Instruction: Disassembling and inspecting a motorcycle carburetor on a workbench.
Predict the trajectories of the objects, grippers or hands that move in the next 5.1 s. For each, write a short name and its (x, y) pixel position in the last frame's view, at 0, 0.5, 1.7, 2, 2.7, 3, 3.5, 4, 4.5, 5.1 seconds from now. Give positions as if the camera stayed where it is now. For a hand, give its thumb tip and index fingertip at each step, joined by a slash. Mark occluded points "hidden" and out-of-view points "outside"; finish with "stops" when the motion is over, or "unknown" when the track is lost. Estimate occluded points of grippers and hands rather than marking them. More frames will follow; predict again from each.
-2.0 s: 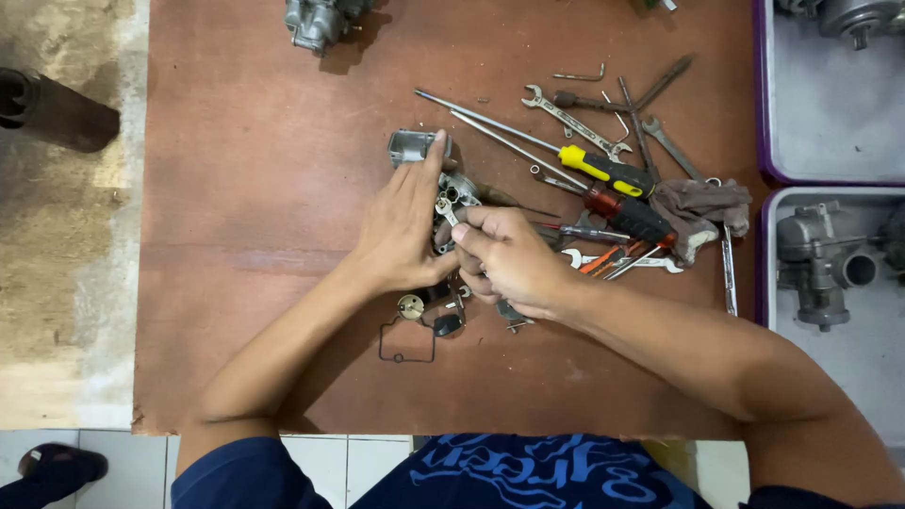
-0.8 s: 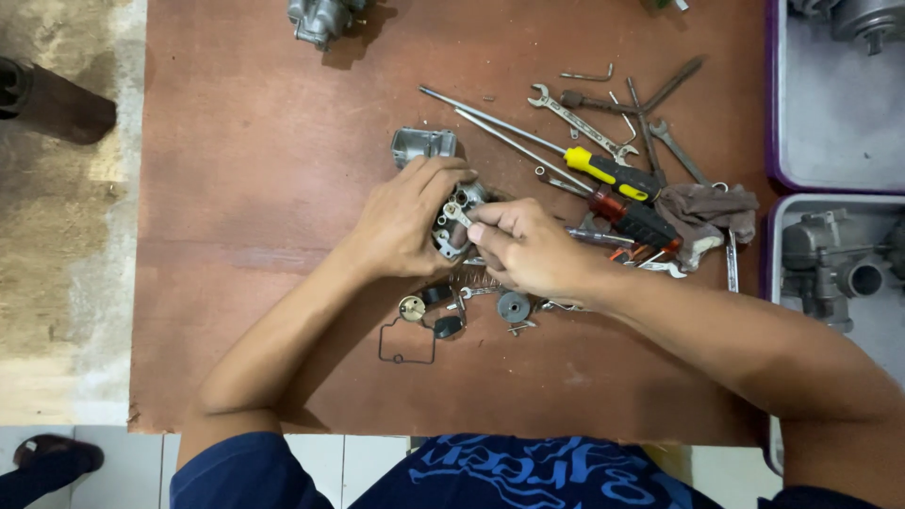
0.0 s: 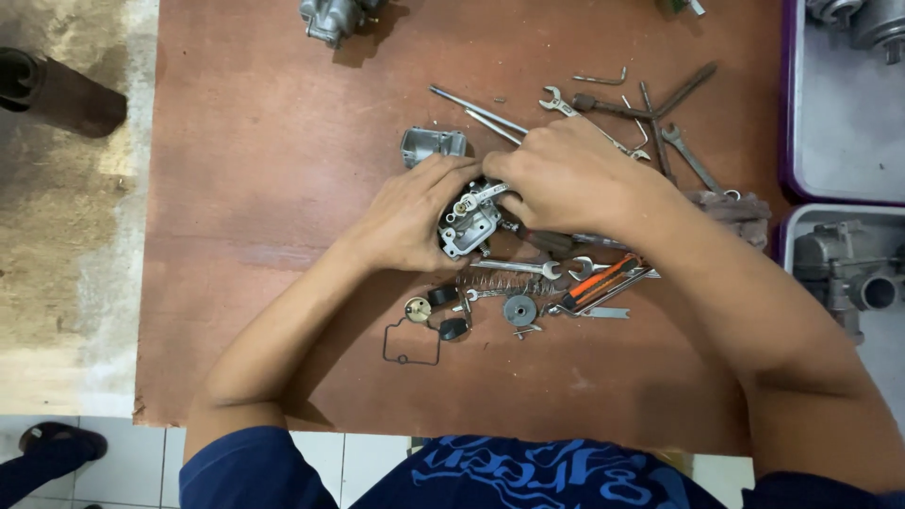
small silver wrench: (485, 194) (502, 167) (486, 196) (486, 196) (484, 199) (489, 191) (509, 236) hidden hidden (478, 356)
small brass jet: (464, 206) (486, 340) stops
right hand: (511, 199)/(518, 183) (500, 191)/(503, 175) (476, 206)/(462, 206) (474, 212)/(463, 210) (465, 217)/(457, 208) (472, 207)/(461, 205) (507, 238)/(495, 234) (497, 254)/(477, 243) (504, 247)/(495, 236) (516, 320)/(504, 304)

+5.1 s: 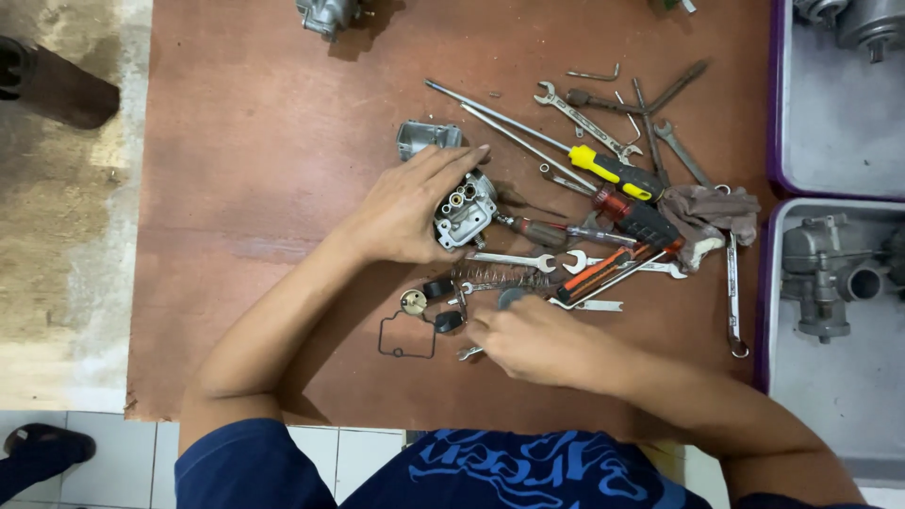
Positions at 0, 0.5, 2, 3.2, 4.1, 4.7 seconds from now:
open grey metal carburetor body: (462, 211) (466, 212) (468, 226) (470, 231) stops
small silver wrench: (475, 351) (470, 361) hidden (506, 240) (513, 248) (512, 246)
left hand: (462, 254)/(481, 150) (464, 254)/(481, 145) (477, 285)/(476, 124) (465, 285)/(493, 136) (456, 283)/(500, 151) (461, 285)/(501, 146)
right hand: (512, 314)/(500, 299) (499, 340)/(485, 329) (485, 238)/(472, 223) (495, 240)/(480, 227) stops

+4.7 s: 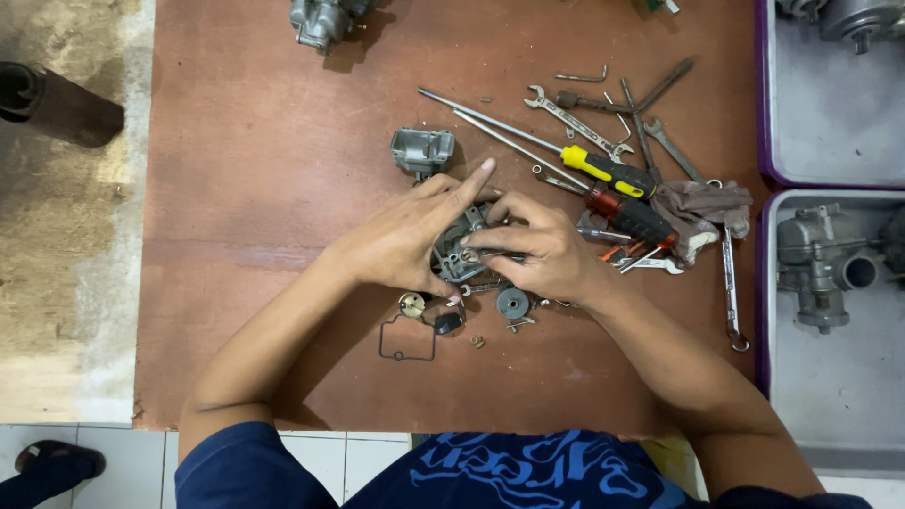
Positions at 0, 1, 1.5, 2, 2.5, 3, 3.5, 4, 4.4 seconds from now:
open grey metal carburetor body: (462, 245) (461, 232) (454, 214) stops
small silver wrench: (502, 254) (492, 231) (518, 183) (527, 178) (510, 216) (510, 217) (536, 202) (547, 202) (499, 253)
left hand: (454, 294)/(486, 157) (463, 286)/(469, 142) (466, 275)/(452, 124) (471, 278)/(442, 116) (469, 278)/(443, 119) (453, 283)/(446, 125) (450, 269)/(450, 127) stops
right hand: (484, 252)/(470, 243) (485, 231)/(462, 221) (499, 184)/(488, 171) (509, 187)/(507, 177) (474, 235)/(479, 199) (475, 234)/(481, 195) (538, 214)/(531, 191) (559, 213)/(548, 200) (520, 249)/(506, 239)

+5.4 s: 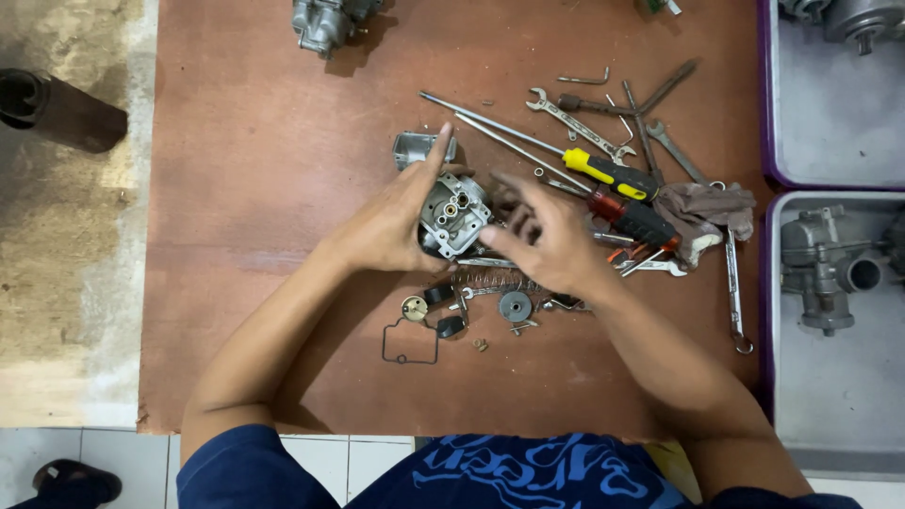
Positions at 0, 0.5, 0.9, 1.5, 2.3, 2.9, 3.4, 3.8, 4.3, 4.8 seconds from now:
left hand: (450, 268)/(446, 123) (455, 252)/(463, 151) (457, 251)/(460, 152) (448, 256)/(457, 140) (460, 269)/(444, 129) (456, 273)/(458, 141) (456, 274)/(458, 143) (455, 272)/(457, 139) (453, 271)/(455, 134) (455, 272)/(447, 130)
right hand: (485, 229)/(493, 173) (465, 239)/(479, 187) (463, 239)/(476, 189) (471, 236)/(480, 188) (474, 226)/(481, 184) (468, 244)/(478, 200) (467, 244)/(476, 201) (469, 243)/(477, 201) (466, 242)/(475, 200) (539, 192)/(533, 173)

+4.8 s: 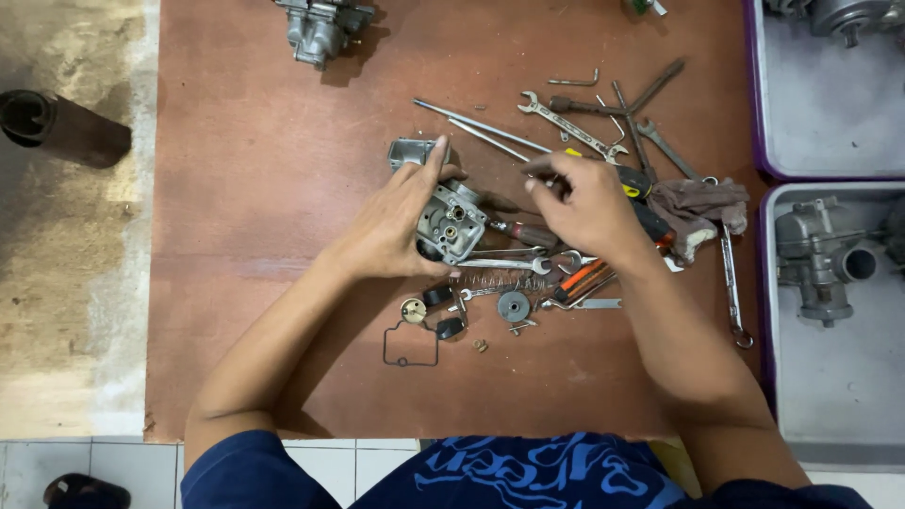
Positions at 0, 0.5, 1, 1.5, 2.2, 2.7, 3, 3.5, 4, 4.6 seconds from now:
small screwdriver with red shaft and clear handle: (576, 231) (576, 231) (576, 231) (576, 231) (568, 230) (561, 224) (554, 229) (515, 260) (502, 265) (463, 289)
right hand: (533, 193)/(526, 174) (530, 230)/(533, 220) (589, 162)/(598, 155) (574, 199)/(572, 186) (587, 239)/(590, 228) (570, 237)/(580, 226) (560, 243)/(574, 227) (523, 267)/(530, 257) (505, 272)/(502, 256) (474, 297)/(454, 277)

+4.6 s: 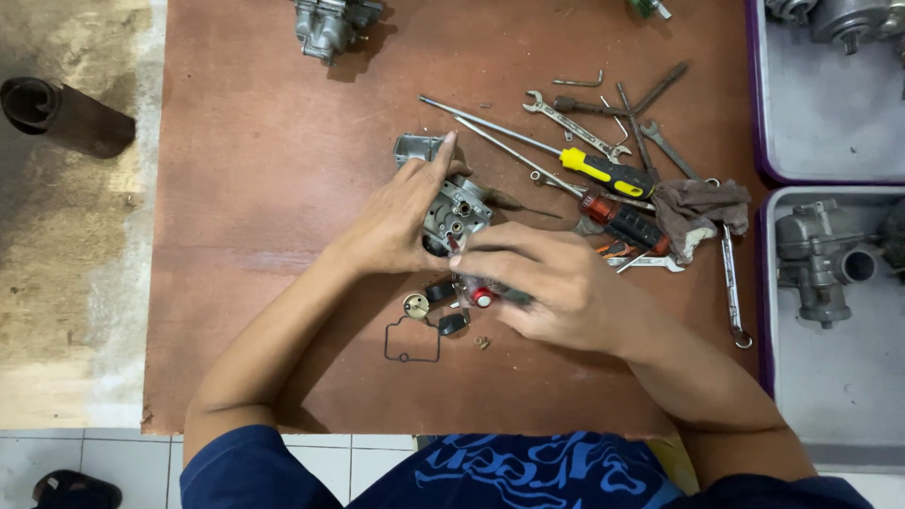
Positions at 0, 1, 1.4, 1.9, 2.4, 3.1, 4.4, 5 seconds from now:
open grey metal carburetor body: (457, 218) (457, 217) (456, 217) (453, 211) (443, 209) (443, 202) (442, 204) (434, 211)
small screwdriver with red shaft and clear handle: (470, 276) (461, 264) (462, 265) hidden hidden (435, 163) (432, 173) hidden
left hand: (454, 264)/(450, 131) (450, 263)/(447, 131) (449, 262)/(445, 127) (452, 260)/(437, 125) (465, 241)/(419, 111) (468, 243)/(442, 157) (463, 245)/(440, 157) (465, 248)/(439, 176)
right hand: (477, 289)/(458, 268) (479, 282)/(447, 276) (495, 298)/(452, 291) (482, 262)/(445, 260) (442, 203)/(419, 189) (423, 175)/(408, 142) (424, 183)/(409, 158) (422, 124)/(418, 193)

